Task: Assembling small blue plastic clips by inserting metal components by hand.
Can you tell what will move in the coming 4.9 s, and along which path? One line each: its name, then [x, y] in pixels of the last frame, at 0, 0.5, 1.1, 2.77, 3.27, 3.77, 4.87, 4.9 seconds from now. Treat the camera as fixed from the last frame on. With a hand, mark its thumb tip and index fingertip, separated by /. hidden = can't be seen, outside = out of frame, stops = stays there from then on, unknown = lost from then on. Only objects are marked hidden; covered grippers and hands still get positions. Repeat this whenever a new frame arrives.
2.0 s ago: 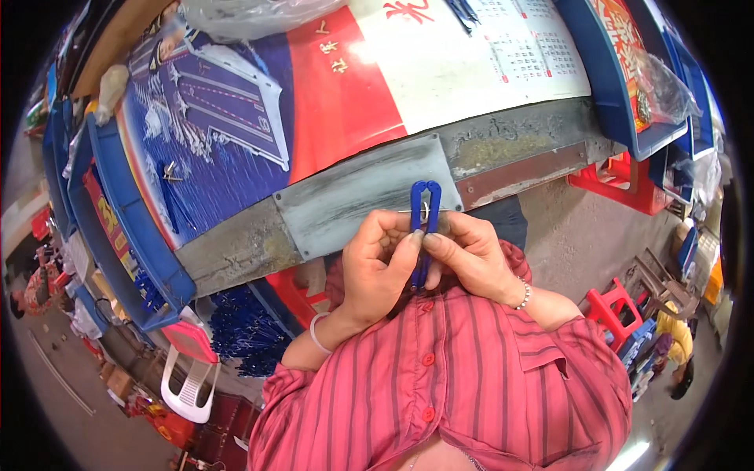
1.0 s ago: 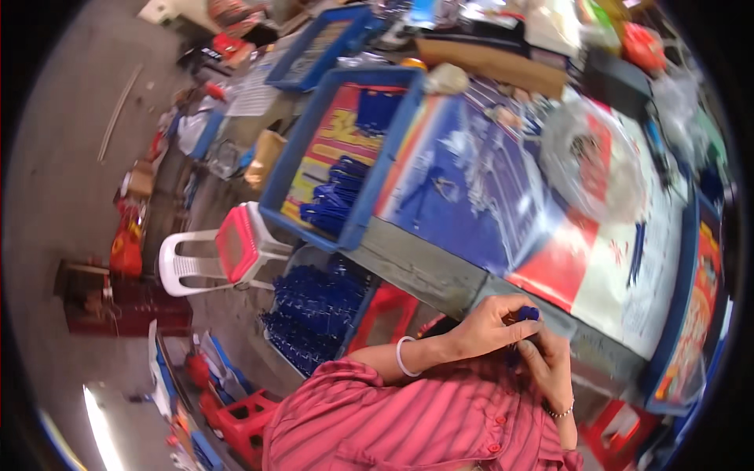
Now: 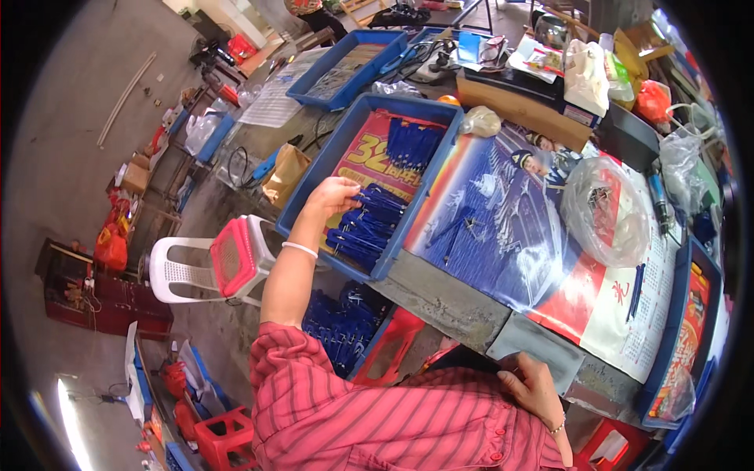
blue clip half with metal pin: [449, 228] [449, 228] [454, 207] [549, 363] [552, 369] [550, 378] [534, 369] [536, 375]
blue plastic clip half: [633, 293] [633, 293] [633, 293] [566, 380] [564, 381] [576, 368] [575, 350] [576, 341]
left hand: [359, 187]/[359, 187] [363, 192]/[358, 184] [460, 212]/[460, 213] [572, 375]/[570, 365] [576, 377]/[570, 366] [571, 380]/[570, 370] [558, 370]/[556, 355] [557, 372]/[557, 355]
right hand: [504, 372]/[508, 366] [502, 378]/[506, 368] [513, 386]/[521, 380] [592, 362]/[578, 359] [591, 367]/[576, 364] [581, 370]/[570, 369] [563, 362]/[565, 353] [564, 361]/[563, 355]

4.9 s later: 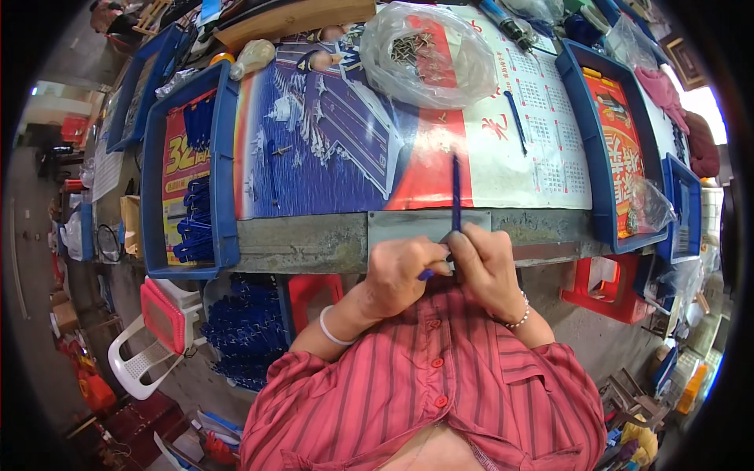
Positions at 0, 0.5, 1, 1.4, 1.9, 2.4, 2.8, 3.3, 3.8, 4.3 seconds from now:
blue clip half with metal pin: [425, 274] [408, 256] [433, 278] [430, 280] [424, 293] [384, 234] [386, 233] [426, 258] [441, 311] [461, 257]
blue plastic clip half: [456, 212] [450, 238] [473, 245] [486, 256] [494, 245] [408, 243] [399, 244] [438, 246] [454, 266] [447, 221]
left hand: [446, 260]/[433, 242] [436, 246]/[426, 239] [459, 282]/[455, 271] [441, 264]/[440, 258] [436, 276]/[448, 269] [369, 217]/[386, 220] [366, 215]/[384, 219] [446, 268]/[440, 200] [458, 273]/[447, 238] [450, 263]/[452, 231]
right hand: [449, 244]/[447, 235] [480, 219]/[437, 241] [497, 220]/[449, 239] [516, 271]/[456, 278] [535, 273]/[462, 260] [414, 291]/[428, 275] [401, 290]/[421, 262] [438, 257]/[438, 245] [444, 244]/[451, 244] [455, 215]/[455, 222]

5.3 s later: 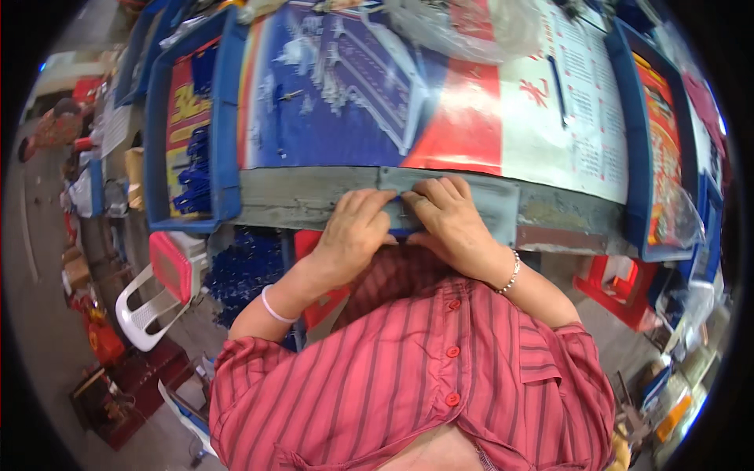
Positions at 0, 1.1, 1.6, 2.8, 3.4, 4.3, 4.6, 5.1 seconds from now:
blue clip half with metal pin: [401, 233] [492, 225] [470, 245] [456, 247] [459, 240] [478, 235] [437, 233] [468, 237]
blue plastic clip half: [398, 198] [488, 188] [463, 206] [447, 211] [456, 206] [469, 201] [427, 207] [459, 214]
left hand: [389, 238]/[388, 218] [352, 288]/[354, 284] [366, 355]/[368, 354] [375, 356]/[383, 359] [383, 273]/[376, 260] [461, 241]/[465, 222] [420, 238]/[419, 224] [453, 237]/[456, 225]
right hand: [424, 238]/[414, 196] [533, 183]/[524, 175] [513, 193]/[503, 185] [495, 197]/[486, 187] [500, 198]/[491, 190] [490, 248]/[491, 205] [450, 245]/[444, 205] [480, 246]/[480, 210]

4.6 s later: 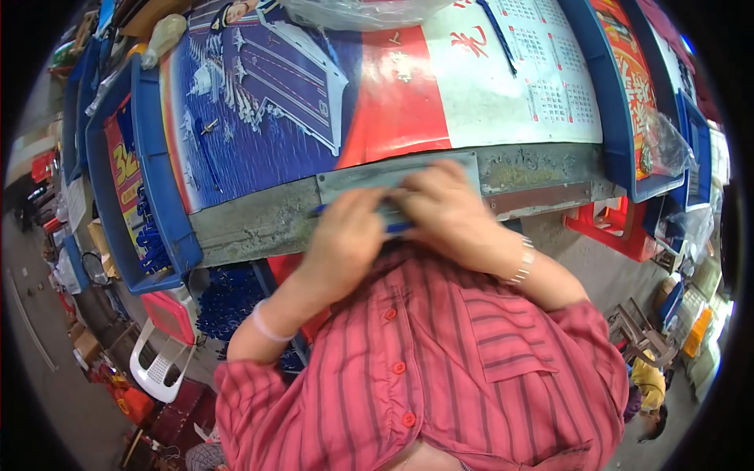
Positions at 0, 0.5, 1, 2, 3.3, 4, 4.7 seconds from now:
blue clip half with metal pin: [397, 227] [432, 223] [458, 214] [470, 206] [403, 216] [432, 216] [360, 210]
blue plastic clip half: [379, 201] [417, 200] [445, 193] [454, 178] [380, 197] [407, 191] [355, 204]
left hand: [381, 236]/[375, 223] [416, 227]/[417, 213] [439, 222]/[443, 205] [461, 204]/[461, 198] [396, 217]/[396, 213] [420, 213]/[418, 208] [348, 223]/[339, 222]
right hand: [416, 236]/[397, 196] [449, 230]/[439, 192] [473, 222]/[465, 186] [483, 210]/[477, 183] [426, 212]/[418, 197] [443, 206]/[444, 194] [379, 206]/[374, 181]

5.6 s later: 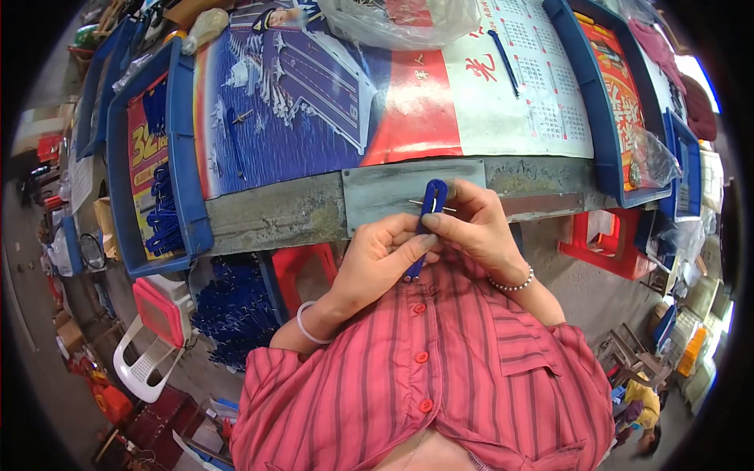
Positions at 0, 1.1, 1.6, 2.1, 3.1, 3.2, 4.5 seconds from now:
blue clip half with metal pin: [422, 226] [463, 213] [467, 209] [464, 211] [455, 213] [458, 214] [462, 190]
blue plastic clip half: [432, 228] [473, 207] [480, 204] [478, 208] [466, 214] [469, 214] [448, 177]
left hand: [428, 239]/[437, 234] [463, 217]/[455, 194] [462, 217]/[461, 164] [458, 223]/[466, 171] [455, 232]/[454, 175] [454, 230]/[451, 172] [441, 199]/[434, 186]
right hand: [430, 218]/[426, 203] [469, 173]/[482, 196] [470, 184]/[465, 176] [477, 181]/[469, 194] [455, 210]/[462, 200] [455, 210]/[463, 201] [458, 171]/[505, 61]

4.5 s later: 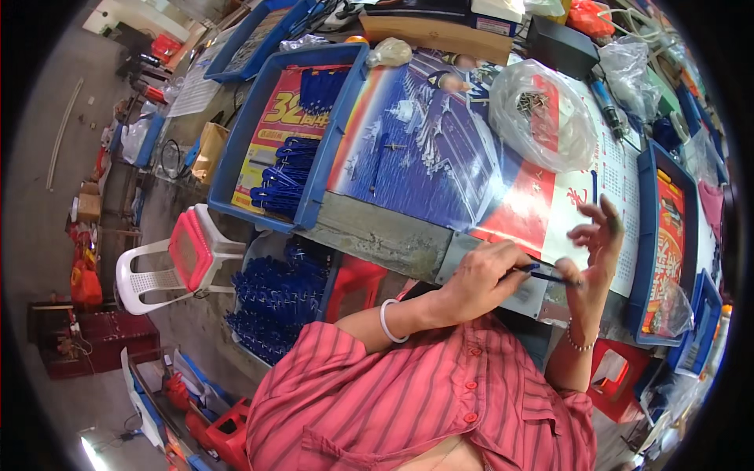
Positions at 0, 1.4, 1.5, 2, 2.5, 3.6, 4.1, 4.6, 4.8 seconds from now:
blue clip half with metal pin: [542, 276] [519, 286] [517, 285] [513, 284] [507, 279] [515, 284] [516, 286] [482, 282] [517, 297]
blue plastic clip half: [537, 264] [527, 291] [525, 291] [522, 290] [518, 282] [522, 278] [520, 278] [484, 275] [521, 289]
left hand: [524, 278]/[524, 267] [521, 280]/[527, 269] [521, 278]/[527, 266] [520, 279]/[526, 266] [515, 272]/[522, 268] [505, 285]/[514, 272] [504, 292]/[516, 274] [466, 284]/[479, 268] [503, 295]/[512, 286]
right hand: [548, 261]/[600, 201] [522, 294]/[515, 285] [518, 294]/[511, 284] [515, 294]/[511, 285] [513, 291]/[527, 270] [531, 290]/[535, 276] [527, 301]/[532, 276] [492, 295]/[499, 278] [523, 307]/[531, 294]

